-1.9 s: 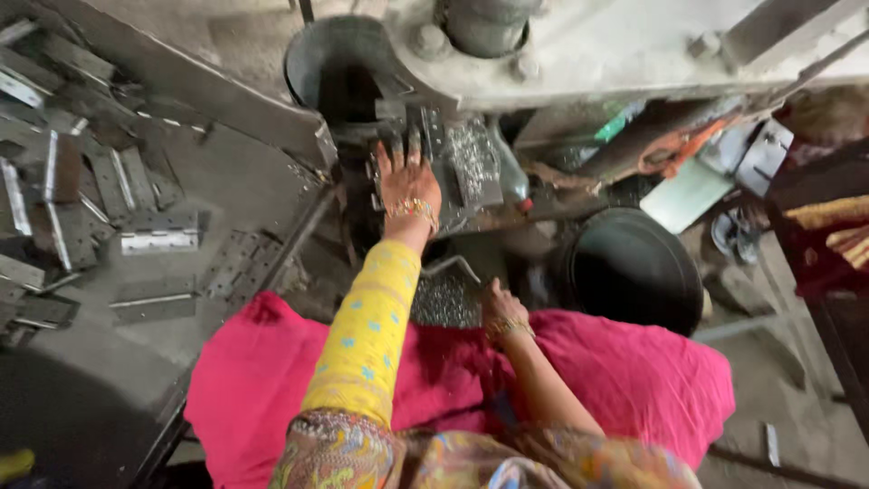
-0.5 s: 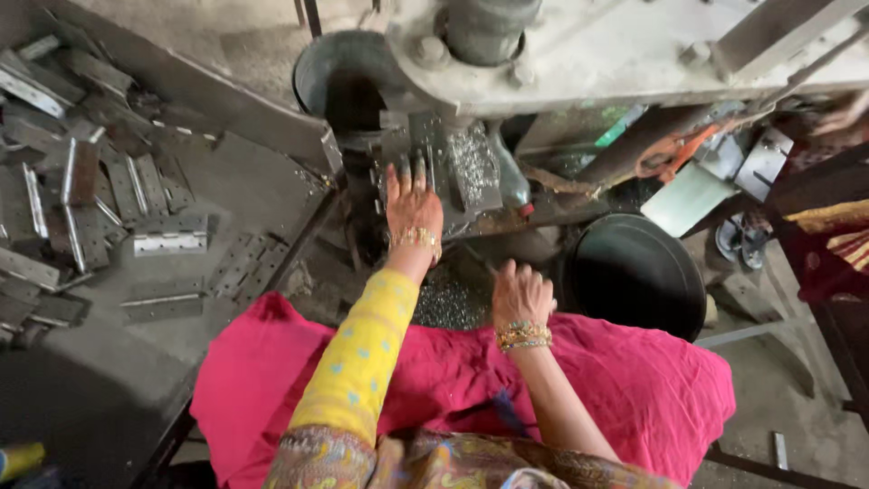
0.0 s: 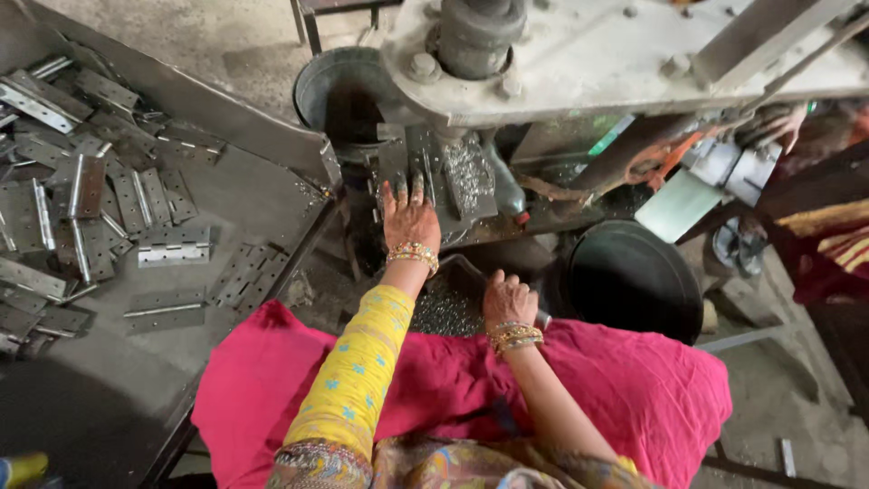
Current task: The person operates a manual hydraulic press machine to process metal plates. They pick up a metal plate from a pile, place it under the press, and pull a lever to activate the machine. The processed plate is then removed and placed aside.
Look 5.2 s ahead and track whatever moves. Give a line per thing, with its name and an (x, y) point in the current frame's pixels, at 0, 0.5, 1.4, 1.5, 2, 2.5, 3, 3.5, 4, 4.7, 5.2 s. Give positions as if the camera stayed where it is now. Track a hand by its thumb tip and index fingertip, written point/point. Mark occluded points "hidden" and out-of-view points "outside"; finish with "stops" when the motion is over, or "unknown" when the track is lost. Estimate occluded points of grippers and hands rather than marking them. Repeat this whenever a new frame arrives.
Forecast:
bent metal press lever: (466, 262) (461, 268) (480, 272) (482, 272) (472, 272) (476, 263) (468, 265) (468, 262) (473, 266) (464, 275) (472, 265)
perforated steel hinge: (410, 166) (407, 152) (430, 150) (430, 150) (430, 150) (430, 150) (424, 142) (422, 133) hidden hidden hidden
perforated steel hinge: hidden hidden hidden (150, 182) (260, 208) (431, 206) (424, 191) (419, 180) (418, 165) (413, 156) (449, 183)
left hand: (430, 205)/(424, 196) (423, 185)/(417, 162) (207, 190)/(163, 190) (194, 201)/(157, 193) (265, 210)/(269, 195) (438, 233)/(434, 223) (436, 224)/(427, 223) (430, 212)/(423, 205) (425, 194)/(421, 178) (429, 232)/(420, 178) (457, 200)/(452, 188)
right hand: (497, 286)/(502, 285) (493, 306)/(496, 286) (514, 303)/(521, 303) (512, 305)/(519, 305) (497, 298)/(507, 291) (503, 281)/(509, 283) (503, 293)/(508, 290) (500, 305)/(510, 287) (502, 301)/(509, 278) (498, 312)/(502, 299) (501, 284)/(505, 282)

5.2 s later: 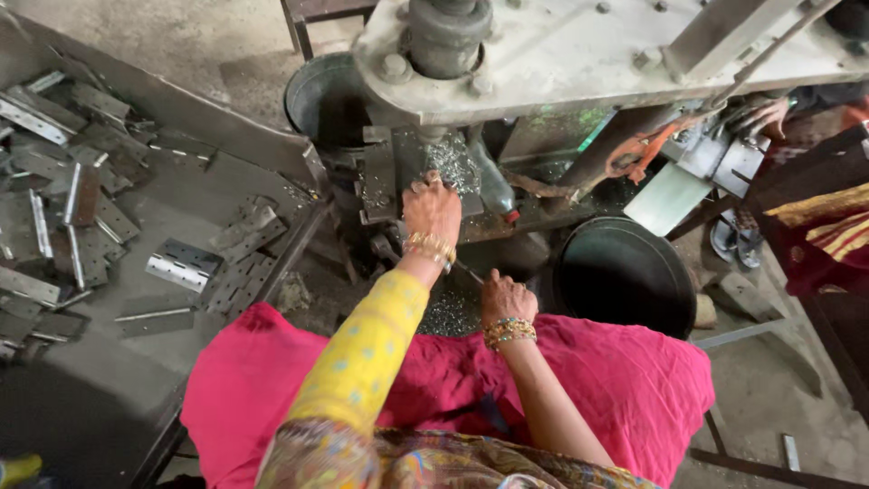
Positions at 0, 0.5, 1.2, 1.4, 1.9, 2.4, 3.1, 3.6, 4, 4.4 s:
perforated steel hinge: (430, 183) (413, 195) (414, 195) (408, 193) (409, 165) (406, 155) (411, 157) (411, 157) (404, 148) (407, 137)
perforated steel hinge: (254, 239) (254, 239) (254, 239) (254, 239) (254, 239) (254, 239) (242, 234) (416, 212) (405, 195) (407, 181)
left hand: (445, 203)/(441, 192) (432, 226)/(419, 226) (426, 228)/(418, 213) (419, 214)/(412, 191) (421, 198)/(415, 176) (429, 190)/(422, 166) (253, 231)/(241, 223) (443, 238)/(431, 211) (422, 213)/(415, 200) (424, 210)/(421, 183)
right hand: (491, 284)/(495, 282) (493, 284)/(499, 271) (490, 311)/(497, 306) (493, 309)/(501, 302) (496, 295)/(502, 287) (494, 313)/(501, 289) (495, 313)/(501, 290) (504, 296)/(509, 292) (493, 322)/(506, 301) (493, 317)/(504, 296)

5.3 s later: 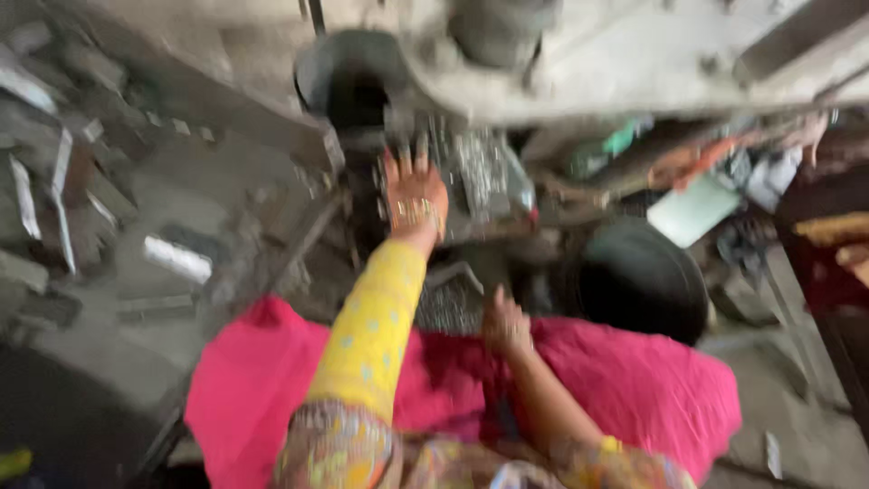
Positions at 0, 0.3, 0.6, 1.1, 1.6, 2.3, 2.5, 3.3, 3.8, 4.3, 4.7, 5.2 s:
perforated steel hinge: (425, 147) (429, 223) (444, 184) (425, 189) (423, 173) (419, 167) (425, 153) (424, 157) (431, 157) stops
perforated steel hinge: (265, 211) (265, 211) (265, 211) (265, 211) (265, 211) (265, 211) (265, 211) (265, 211) (265, 211) (248, 217) (265, 214) (272, 212)
left hand: (431, 195)/(426, 150) (443, 245)/(433, 223) (454, 186)/(448, 174) (444, 219)/(430, 222) (437, 195)/(428, 169) (427, 229)/(421, 188) (435, 190)/(424, 168) (436, 197)/(426, 177) (347, 217)/(337, 210) (278, 213)/(254, 196) (279, 210)/(260, 206) (267, 217)/(264, 202)
right hand: (486, 315)/(501, 287) (495, 282)/(499, 280) (496, 280)/(498, 279) (494, 285)/(499, 280) (495, 305)/(500, 288) (495, 303)/(501, 284) (492, 300)/(498, 288) (499, 277)/(505, 273) (509, 304)/(514, 299) (513, 304)/(518, 295) (501, 305)/(506, 294) (495, 307)/(502, 298)

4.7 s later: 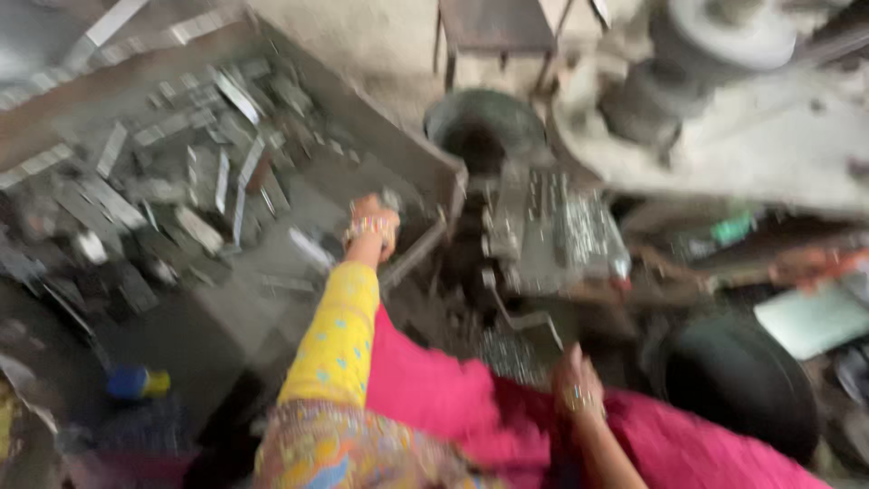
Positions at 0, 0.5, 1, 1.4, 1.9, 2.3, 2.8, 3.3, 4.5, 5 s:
bent metal press lever: (546, 319) (533, 307) (540, 300) (533, 301) (534, 321) (535, 314) (534, 308) (553, 305) (537, 312) (539, 313)
perforated steel hinge: (545, 194) (545, 194) (545, 194) (543, 167) (548, 172) hidden hidden hidden hidden hidden
perforated steel hinge: (384, 208) (389, 205) (531, 235) (529, 211) (533, 213) (535, 200) (537, 176) (556, 229) (539, 212) (537, 195)
left hand: (384, 209)/(369, 201) (374, 212)/(375, 199) (527, 266)/(520, 243) (522, 242)/(520, 223) (524, 237)/(525, 219) (525, 230)/(525, 210) (524, 225)/(523, 212) (554, 256)/(566, 235) (534, 238)/(529, 219) (529, 240)/(527, 223)
right hand: (562, 355)/(569, 345) (556, 354)/(566, 348) (569, 346)/(573, 339) (558, 354)/(568, 344) (553, 368)/(568, 344) (553, 366)/(569, 345) (554, 359)/(564, 344) (580, 344)/(583, 342) (555, 365)/(575, 341) (559, 360)/(568, 337)

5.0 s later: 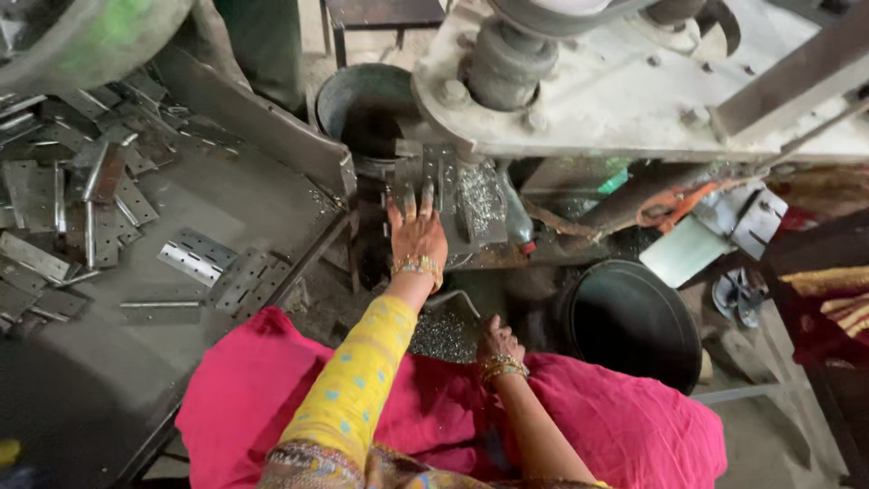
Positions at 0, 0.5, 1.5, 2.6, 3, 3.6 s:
perforated steel hinge: (432, 179) (441, 172) (447, 167) (438, 149) (434, 147) hidden
perforated steel hinge: hidden hidden (309, 220) (432, 195) (427, 186) (434, 183)
left hand: (436, 224)/(432, 208) (450, 216)/(445, 195) (303, 234)/(296, 213) (437, 214)/(434, 194) (433, 211)/(432, 189) (440, 210)/(435, 196)
right hand: (486, 334)/(492, 310) (496, 349)/(503, 326) (485, 329)/(493, 319) (489, 319)/(498, 303) (488, 325)/(495, 306) (485, 328)/(492, 313)

